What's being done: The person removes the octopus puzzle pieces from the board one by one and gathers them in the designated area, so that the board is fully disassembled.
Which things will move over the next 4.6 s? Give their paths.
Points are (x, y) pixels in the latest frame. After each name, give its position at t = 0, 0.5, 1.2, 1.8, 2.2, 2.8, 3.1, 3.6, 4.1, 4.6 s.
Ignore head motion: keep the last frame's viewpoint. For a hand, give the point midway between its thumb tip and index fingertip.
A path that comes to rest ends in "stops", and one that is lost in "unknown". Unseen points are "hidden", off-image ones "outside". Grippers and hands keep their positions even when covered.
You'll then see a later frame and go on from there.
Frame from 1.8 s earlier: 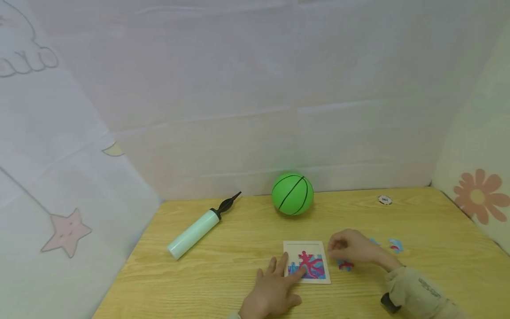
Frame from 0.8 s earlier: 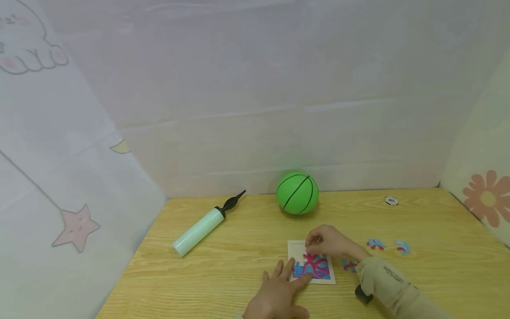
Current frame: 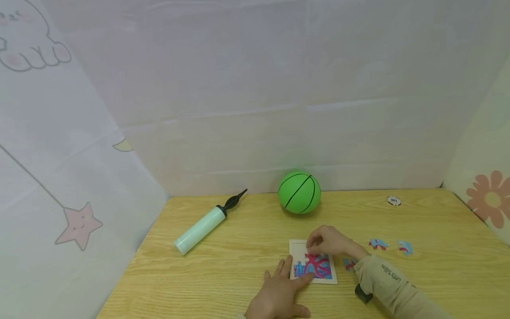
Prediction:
mostly red puzzle piece: (312, 260) (311, 260) (312, 260) (312, 259) (313, 254) (346, 247) (367, 254) (386, 267) (386, 267) (383, 264)
right hand: (301, 251) (303, 252) (303, 252) (301, 251) (304, 246) (339, 239) (357, 244) (373, 257) (372, 258) (359, 254)

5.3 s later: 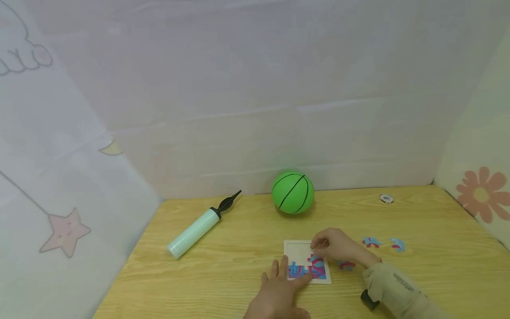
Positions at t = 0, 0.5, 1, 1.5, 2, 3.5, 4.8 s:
blue puzzle piece with red stripes: (317, 261) (317, 262) (317, 262) (317, 260) (338, 246) (408, 267) (407, 266)
right hand: (306, 252) (305, 254) (306, 256) (308, 254) (330, 241) (397, 262) (360, 243)

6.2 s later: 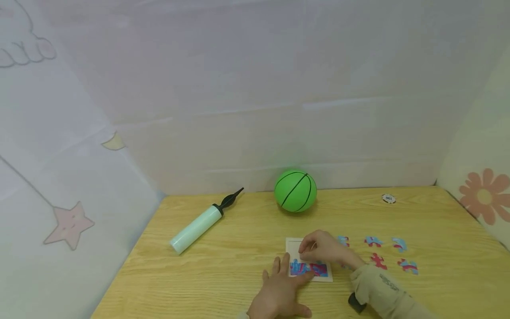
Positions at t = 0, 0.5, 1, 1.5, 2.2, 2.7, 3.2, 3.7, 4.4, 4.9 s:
mostly blue corner puzzle piece: (295, 269) (296, 269) (295, 269) (296, 268) (301, 256) (320, 252) (341, 263) (357, 286) stops
right hand: (294, 256) (288, 260) (288, 261) (289, 261) (294, 252) (313, 247) (332, 257) (345, 278) (347, 282) (340, 273)

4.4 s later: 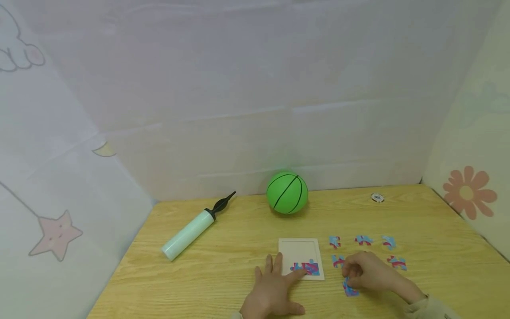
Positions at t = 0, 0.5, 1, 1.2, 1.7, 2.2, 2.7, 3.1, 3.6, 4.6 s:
right hand: (338, 281) (332, 272) (305, 261) (297, 258) (292, 257) (286, 261) (287, 262) (288, 264) (287, 264) (291, 259)

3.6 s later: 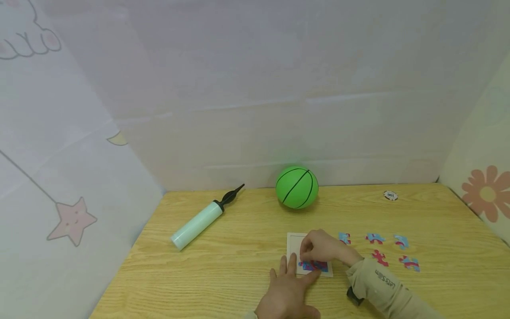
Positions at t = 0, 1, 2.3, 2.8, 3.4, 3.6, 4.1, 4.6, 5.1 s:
purple and blue edge puzzle piece: (308, 266) (310, 261) (388, 285) (395, 291) stops
right hand: (295, 259) (299, 254) (376, 276) (379, 283) (359, 273) (339, 268) (309, 257) stops

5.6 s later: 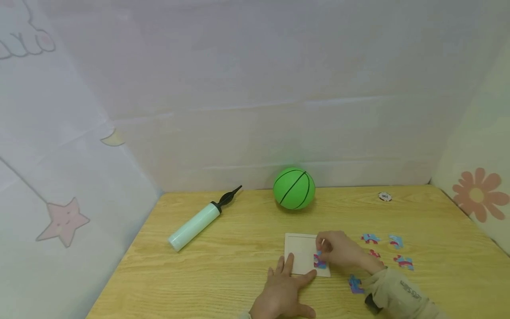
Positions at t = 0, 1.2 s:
purple and blue corner puzzle piece: (320, 260) (391, 270)
right hand: (313, 254) (378, 262)

